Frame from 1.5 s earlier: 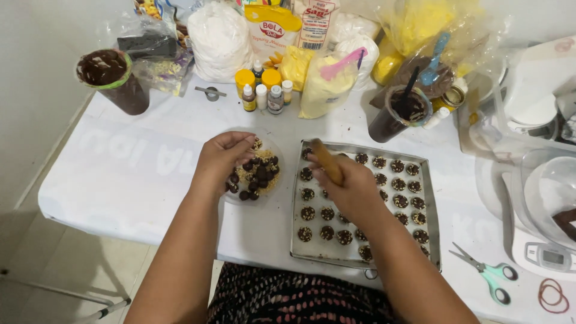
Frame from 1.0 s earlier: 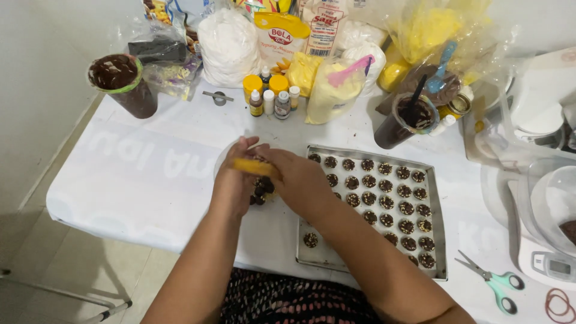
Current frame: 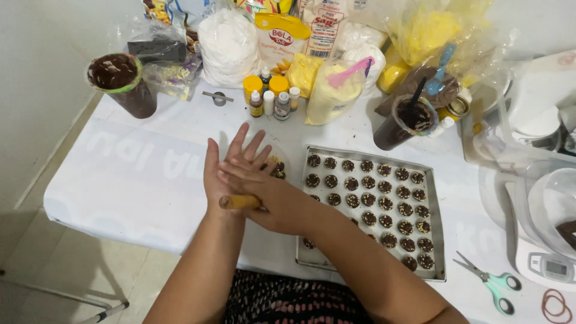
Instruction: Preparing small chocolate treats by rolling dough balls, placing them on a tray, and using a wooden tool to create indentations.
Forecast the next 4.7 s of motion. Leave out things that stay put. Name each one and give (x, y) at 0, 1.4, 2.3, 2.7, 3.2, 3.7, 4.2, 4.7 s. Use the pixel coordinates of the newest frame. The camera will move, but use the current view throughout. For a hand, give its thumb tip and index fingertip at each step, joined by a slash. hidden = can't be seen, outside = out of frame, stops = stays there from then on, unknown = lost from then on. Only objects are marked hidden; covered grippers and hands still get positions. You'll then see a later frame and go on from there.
wooden stick tool: (240, 202) (247, 199) (353, 154) (355, 157) (362, 179) (373, 176) (377, 172) (376, 187)
nut-coated chocolate dough ball: hidden (238, 170) (239, 167) (266, 168) (281, 174) (294, 174) (300, 175) (303, 176)
left hand: (209, 139)/(245, 124) (186, 134)/(223, 115) (207, 136)/(239, 115) (244, 127)/(278, 112) (261, 129)/(305, 117) (272, 126)/(322, 113) (278, 128)/(330, 114) (294, 130)/(335, 122)
right hand: (230, 210)/(218, 176) (254, 202)/(237, 164) (323, 148)/(302, 134) (306, 164)/(322, 152) (301, 182)/(323, 170) (310, 183)/(334, 169) (316, 179)/(340, 165) (326, 191)/(324, 170)

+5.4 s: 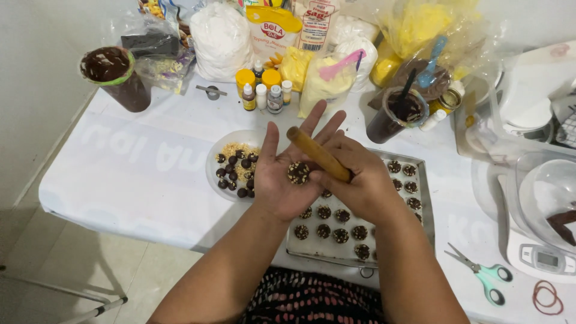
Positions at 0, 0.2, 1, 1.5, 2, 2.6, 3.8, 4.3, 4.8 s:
wooden stick tool: (320, 155) (318, 158) (327, 154) (407, 202) (430, 221) (430, 224) (421, 219) (423, 220) (417, 219)
nut-coated chocolate dough ball: (298, 173) (298, 177) (312, 183) (384, 229) (403, 232) (402, 235) (396, 232) (397, 232) (392, 232)
left hand: (273, 121)/(322, 105) (275, 123)/(327, 109) (280, 136)/(318, 124) (332, 248)/(340, 193) (339, 216)/(352, 207) (340, 218)/(344, 211) (323, 197)/(332, 191) (320, 195)/(328, 190) (305, 219)/(308, 209)
right hand: (312, 175)/(308, 161) (309, 176)/(307, 164) (317, 182)/(321, 166) (389, 230)/(391, 220) (406, 234)/(410, 224) (406, 234)/(408, 227) (398, 232)/(400, 223) stops

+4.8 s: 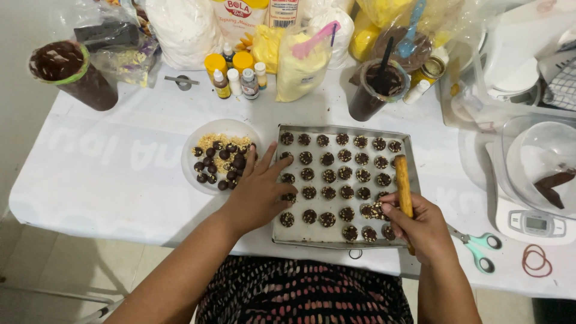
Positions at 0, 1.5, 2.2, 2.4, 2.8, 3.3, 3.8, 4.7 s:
wooden stick tool: (404, 194) (398, 189) (398, 190) (395, 189) (343, 209) (328, 220) (350, 209) (382, 194)
nut-coated chocolate dough ball: (380, 210) (372, 210) (372, 211) (371, 211) (338, 229) (330, 236) stops
left hand: (291, 204)/(294, 194) (329, 233)/(326, 213) (316, 229)/(315, 210) (310, 224)/(310, 210) (310, 222)/(311, 204) (292, 228)/(286, 217) (292, 220)/(286, 209) (231, 147)/(236, 140)
right hand: (384, 209)/(385, 200) (380, 208)/(380, 200) (378, 208)/(378, 200) (376, 209)/(376, 200) (340, 235)/(343, 221) (334, 235)/(343, 239) (346, 225)/(349, 227) (371, 211)/(370, 203)

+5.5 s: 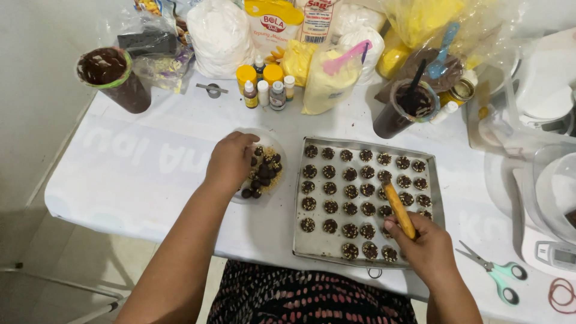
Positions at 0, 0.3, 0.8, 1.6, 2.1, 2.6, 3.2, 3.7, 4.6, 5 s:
wooden stick tool: (399, 209) (397, 211) (394, 213) (395, 212) (393, 213) (394, 214) (397, 210) (265, 147) (237, 178) (230, 197)
nut-coated chocolate dough ball: hidden hidden hidden hidden (259, 144) (260, 144) (261, 143) (267, 158) (237, 158) (235, 161)
left hand: (246, 148)/(258, 140) (256, 153)/(266, 147) (265, 151)/(267, 146) (273, 150)/(269, 149) (264, 142)/(261, 143) (259, 145)/(259, 140) (259, 145)/(260, 129) (261, 153)/(259, 147) (193, 131)/(233, 108) (177, 132)/(217, 107)
right hand: (387, 227)/(387, 219) (385, 228)/(385, 220) (383, 229)/(382, 220) (383, 230)/(384, 221) (382, 230)/(381, 220) (383, 230)/(382, 221) (381, 223)/(384, 203) (267, 164)/(273, 143) (246, 182)/(230, 150) (232, 205)/(213, 173)

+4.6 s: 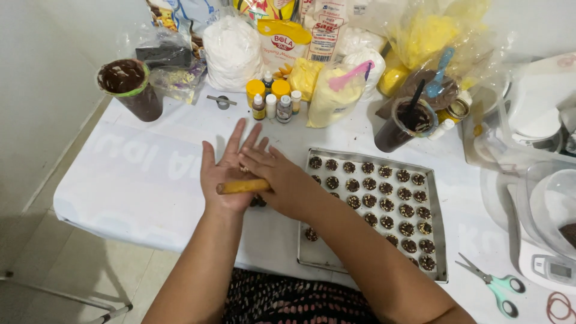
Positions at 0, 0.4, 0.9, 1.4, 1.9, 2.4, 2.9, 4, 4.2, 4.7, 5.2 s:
wooden stick tool: (244, 186) (237, 204) (239, 188) (239, 206) (246, 188) (239, 200) (241, 194) (450, 224) (466, 234) (470, 241) (494, 220)
nut-coated chocolate dough ball: (244, 167) (242, 170) (241, 172) (240, 171) (238, 169) (236, 170) (233, 171) (340, 200) (351, 206) (356, 211) (351, 207)
left hand: (202, 141)/(241, 119) (188, 141)/(226, 118) (202, 143)/(238, 125) (201, 141)/(235, 124) (194, 139)/(230, 121) (215, 141)/(250, 126) (196, 137)/(231, 118) (333, 145)/(379, 146) (344, 150)/(394, 154) (348, 153)/(402, 158) (341, 154)/(390, 151)
right hand: (252, 190)/(238, 158) (240, 211)/(222, 180) (241, 196)/(234, 163) (229, 220)/(225, 201) (252, 198)/(241, 162) (237, 205)/(221, 166) (237, 202)/(224, 162) (373, 217)/(403, 205) (379, 222)/(411, 212) (384, 226)/(404, 218) (403, 214)/(433, 204)

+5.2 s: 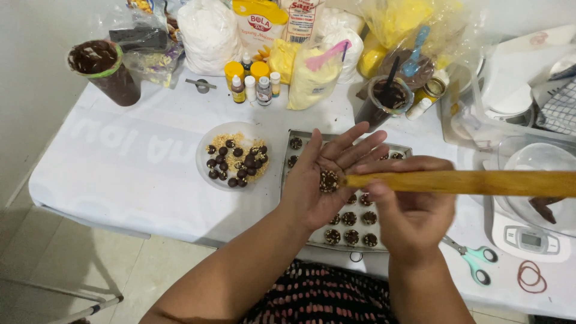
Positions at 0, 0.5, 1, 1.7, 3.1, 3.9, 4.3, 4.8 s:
wooden stick tool: (459, 183) (333, 160) (341, 177) (330, 204) (344, 202) (348, 200) (348, 197) (374, 190)
nut-coated chocolate dough ball: (328, 181) (319, 177) (329, 209) (313, 236) stops
left hand: (318, 129)/(367, 126) (296, 122)/(348, 114) (244, 110)/(280, 98) (260, 151)/(256, 143) (257, 144)/(252, 137) (255, 142)/(255, 143) (257, 150)/(256, 142) (261, 152)/(254, 146)
right hand: (375, 182)/(403, 171) (327, 178)/(328, 173) (328, 212)/(331, 202) (328, 219)/(337, 227) (337, 221)/(336, 215) (341, 219)/(341, 214) (342, 215)/(341, 210) (363, 210)/(362, 202)

